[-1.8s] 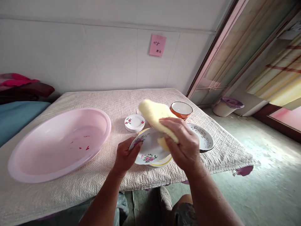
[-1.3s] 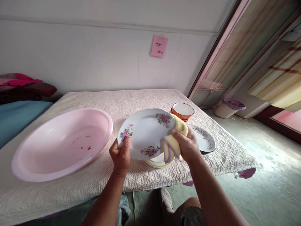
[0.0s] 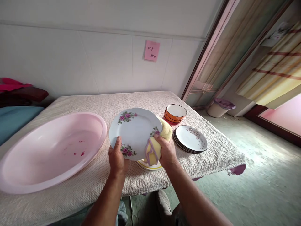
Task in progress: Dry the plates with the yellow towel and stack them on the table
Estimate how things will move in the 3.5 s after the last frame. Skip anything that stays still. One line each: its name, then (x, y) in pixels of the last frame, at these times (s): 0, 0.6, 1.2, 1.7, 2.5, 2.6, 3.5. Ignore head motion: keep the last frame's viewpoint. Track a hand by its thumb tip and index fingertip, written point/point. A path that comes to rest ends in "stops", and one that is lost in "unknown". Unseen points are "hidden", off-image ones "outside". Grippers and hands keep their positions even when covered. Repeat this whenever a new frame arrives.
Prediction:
white plate with pink flowers: (135, 133) (142, 134) (130, 131) (139, 133) (139, 131) (140, 133) (141, 132)
yellow towel with purple trim: (158, 142) (163, 144) (148, 151) (160, 148) (156, 148) (159, 147) hidden
left hand: (120, 136)/(118, 131) (123, 135)/(124, 129) (111, 135)/(113, 130) (119, 134)/(122, 130) (119, 136)/(122, 129) (115, 135)/(121, 128) (121, 135)/(125, 130)
right hand: (156, 135)/(156, 130) (160, 136)/(161, 129) (148, 140)/(147, 134) (156, 138)/(157, 133) (154, 138)/(154, 134) (157, 137)/(157, 132) unknown

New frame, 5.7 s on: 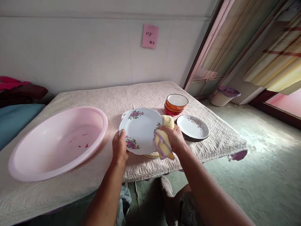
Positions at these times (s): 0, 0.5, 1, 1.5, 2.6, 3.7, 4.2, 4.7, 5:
white plate with pink flowers: (141, 131) (139, 129) (152, 136) (153, 137) stops
yellow towel with purple trim: (164, 138) (174, 146) (184, 153) (183, 153) (180, 150) (178, 140) (176, 141) (175, 139) (174, 139)
left hand: (126, 130)/(127, 128) (123, 130)/(124, 129) (138, 133)/(139, 135) (139, 136)/(140, 136) (140, 140)/(134, 144) (116, 159)/(116, 163) (117, 160)/(116, 163) (120, 156)/(121, 157) (118, 156)/(119, 156)

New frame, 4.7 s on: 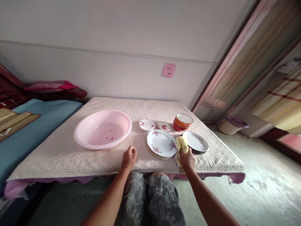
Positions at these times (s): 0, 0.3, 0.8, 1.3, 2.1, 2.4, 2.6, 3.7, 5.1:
yellow towel with purple trim: (181, 149) (180, 149) (184, 151) (211, 153) (226, 156) hidden hidden (139, 172) (145, 182)
left hand: (136, 150)/(137, 152) (135, 150)/(135, 151) (135, 151)/(134, 151) (136, 151)/(135, 152) (137, 151)/(136, 152) (139, 151)/(138, 152) (140, 149)/(139, 151) (133, 173)/(139, 164) (139, 172)/(147, 158)
right hand: (181, 149)/(185, 148) (181, 150)/(184, 148) (188, 151)/(186, 148) (220, 150)/(218, 151) (233, 154)/(235, 152) unknown

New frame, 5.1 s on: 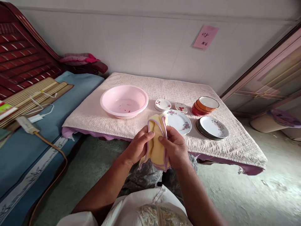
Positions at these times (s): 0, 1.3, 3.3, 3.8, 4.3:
yellow towel with purple trim: (157, 141) (147, 139) (184, 153) (171, 146) (161, 141)
left hand: (154, 131)/(161, 125) (138, 124)/(143, 128) (129, 115)/(135, 114) (136, 116)/(139, 120) (152, 136)/(151, 143)
right hand: (158, 138)/(158, 130) (161, 141)/(157, 141) (236, 139)/(202, 131) (202, 135)/(187, 125) (168, 132)/(168, 128)

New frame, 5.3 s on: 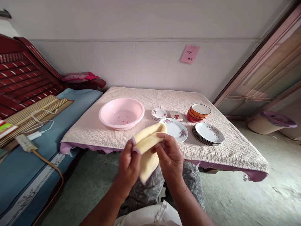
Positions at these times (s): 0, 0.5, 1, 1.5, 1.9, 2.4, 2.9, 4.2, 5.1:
yellow towel with purple trim: (148, 148) (139, 155) (144, 148) (147, 134) (150, 132) (148, 132) stops
left hand: (141, 148)/(141, 142) (126, 137)/(128, 135) (138, 146)/(137, 142) (140, 135)/(138, 133) (145, 131)/(144, 125) (138, 133)/(136, 128) (138, 134)/(138, 131) stops
right hand: (157, 142)/(158, 136) (148, 149)/(145, 143) (149, 139)/(149, 139) (153, 142)/(155, 137) (154, 144)/(156, 137) (153, 143)/(155, 136) (145, 143)/(145, 137) (149, 142)/(146, 137) (149, 143)/(147, 137)

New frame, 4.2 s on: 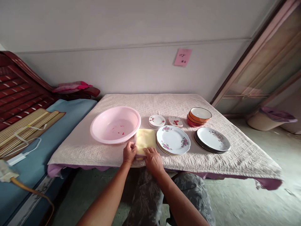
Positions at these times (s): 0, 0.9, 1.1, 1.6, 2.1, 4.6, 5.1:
left hand: (135, 146)/(135, 145) (136, 145)/(136, 145) (136, 146)/(135, 146) (135, 146)/(135, 146) (137, 146)/(136, 146) (165, 140)/(162, 142) unknown
right hand: (148, 156)/(144, 150) (148, 157)/(145, 151) (148, 158)/(145, 151) (146, 156)/(144, 151) (139, 144)/(139, 139) (182, 137)/(182, 140) (181, 138)/(182, 141)

